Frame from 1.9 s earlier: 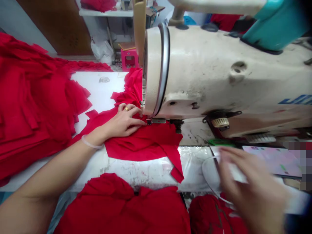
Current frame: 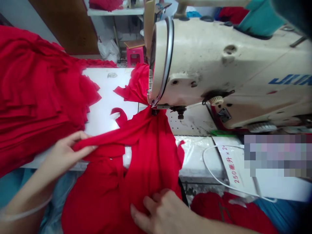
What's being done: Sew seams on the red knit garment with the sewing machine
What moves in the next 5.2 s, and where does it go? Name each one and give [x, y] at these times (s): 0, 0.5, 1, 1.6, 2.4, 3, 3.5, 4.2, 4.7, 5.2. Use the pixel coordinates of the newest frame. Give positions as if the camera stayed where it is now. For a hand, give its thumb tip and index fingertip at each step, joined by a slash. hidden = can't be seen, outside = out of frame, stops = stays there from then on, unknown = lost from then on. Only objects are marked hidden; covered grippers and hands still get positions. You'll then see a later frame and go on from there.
red knit garment panel: [149, 153] [147, 150] [155, 147] [154, 143] [153, 135] [155, 133] [155, 135] stops
left hand: [97, 143]/[91, 145] [128, 141]/[133, 138] [136, 164]/[146, 153] [143, 158]/[153, 152] [137, 157]/[151, 146] [141, 132]/[151, 125] [148, 138]/[150, 133] [153, 153]/[155, 151] [155, 157]/[157, 157] [155, 157]/[157, 157]
right hand: [146, 209]/[136, 202] [140, 203]/[148, 202] [152, 191]/[146, 195] [164, 174]/[157, 166] [164, 140]/[155, 130] [192, 139]/[194, 144] [153, 177]/[152, 158] [142, 201]/[144, 172] stops

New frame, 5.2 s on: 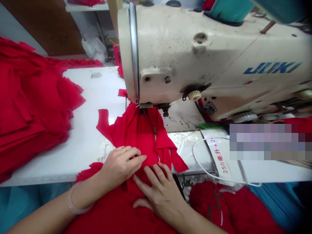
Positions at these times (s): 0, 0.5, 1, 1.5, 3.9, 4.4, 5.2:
red knit garment panel: [143, 138] [139, 136] [141, 131] [139, 129] [144, 123] [136, 108] [122, 84]
left hand: [143, 159]/[146, 158] [136, 161]/[144, 158] [135, 144]/[141, 140] [135, 126]/[142, 122] [132, 123]/[139, 119] unknown
right hand: [131, 206]/[134, 176] [154, 147]/[144, 135] [150, 131]/[147, 121] [143, 142]/[142, 131] [243, 130]/[239, 116] unknown

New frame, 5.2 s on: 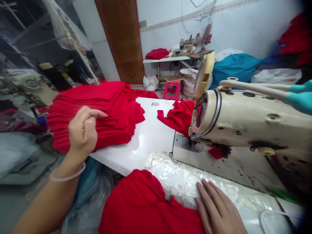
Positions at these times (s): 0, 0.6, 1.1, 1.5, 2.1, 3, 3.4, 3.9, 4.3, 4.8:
red knit garment panel: hidden [111, 102] [174, 168] [164, 164] [163, 162] [190, 176] [187, 166] [190, 170] stops
small red fabric piece: hidden hidden hidden hidden hidden hidden hidden outside outside [174, 201]
left hand: [91, 117]/[105, 116] [103, 85]/[102, 90] [184, 159]/[185, 162] [170, 130]/[170, 126] [173, 126]/[170, 125] [148, 170]/[162, 144] [159, 170]/[171, 144] outside outside [172, 181]/[171, 182]
right hand: [197, 202]/[197, 183] [199, 198]/[198, 182] [186, 197]/[181, 181] [174, 195]/[170, 184] [176, 196]/[170, 184] [267, 222]/[268, 201] [203, 191]/[212, 201] outside outside outside/[183, 231]

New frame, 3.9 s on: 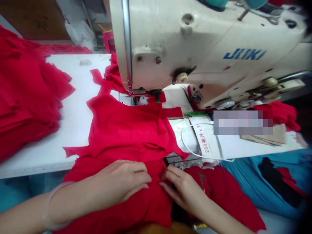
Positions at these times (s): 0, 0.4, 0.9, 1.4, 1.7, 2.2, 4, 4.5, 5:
red knit garment panel: [131, 129] [131, 129] [131, 129] [124, 129] [121, 127] [123, 130] [135, 116] [136, 116] [132, 116]
small red fabric piece: [155, 179] [151, 179] [116, 169] [145, 116] [144, 113] [144, 112] [149, 109] stops
left hand: [150, 184]/[152, 182] [161, 176]/[159, 180] [109, 151]/[112, 152] [129, 104]/[128, 105] [127, 102]/[127, 103] [126, 113]/[130, 111] [126, 107]/[133, 107] [125, 105]/[133, 106] [124, 102]/[132, 102]
right hand: [164, 181]/[165, 185] [154, 189]/[161, 184] [140, 189]/[128, 189] [135, 129]/[131, 128] [135, 129]/[129, 127] [134, 130]/[129, 130] unknown

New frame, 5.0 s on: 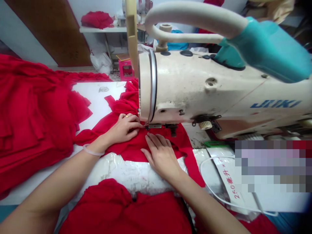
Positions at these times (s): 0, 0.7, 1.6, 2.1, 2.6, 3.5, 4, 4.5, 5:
red knit garment panel: [144, 143] [147, 151] [146, 153] [140, 150] [140, 167] [145, 162] [147, 162] [143, 159] [146, 151]
left hand: [137, 129]/[144, 128] [142, 146]/[145, 143] [144, 146]/[147, 142] [115, 168]/[115, 162] [95, 167]/[92, 166] [130, 183]/[143, 174] [138, 196]/[149, 187] [135, 195]/[149, 186] [137, 177]/[147, 165]
right hand: [143, 148]/[145, 137] [152, 144]/[150, 131] [148, 150]/[148, 141] [167, 161]/[160, 158] [125, 225]/[119, 197] outside/[151, 231] [157, 201]/[152, 192] [158, 164]/[148, 153] [153, 144]/[147, 135]

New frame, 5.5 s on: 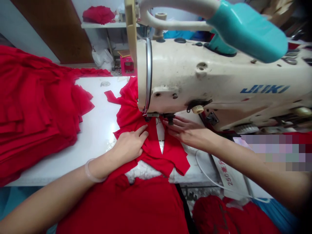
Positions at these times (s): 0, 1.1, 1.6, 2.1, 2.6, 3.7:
red knit garment panel: [149, 138] [148, 147] [149, 147] [148, 145] [147, 144] [151, 134]
left hand: [136, 143]/[145, 133] [146, 154]/[148, 151] [147, 159]/[151, 156] [142, 160]/[149, 157] [140, 148]/[147, 146] [143, 134]/[142, 133]
right hand: [175, 132]/[166, 135] [136, 208]/[136, 177] [135, 205]/[134, 179] [153, 172]/[147, 159] [155, 135]/[149, 128] [158, 130]/[159, 134]

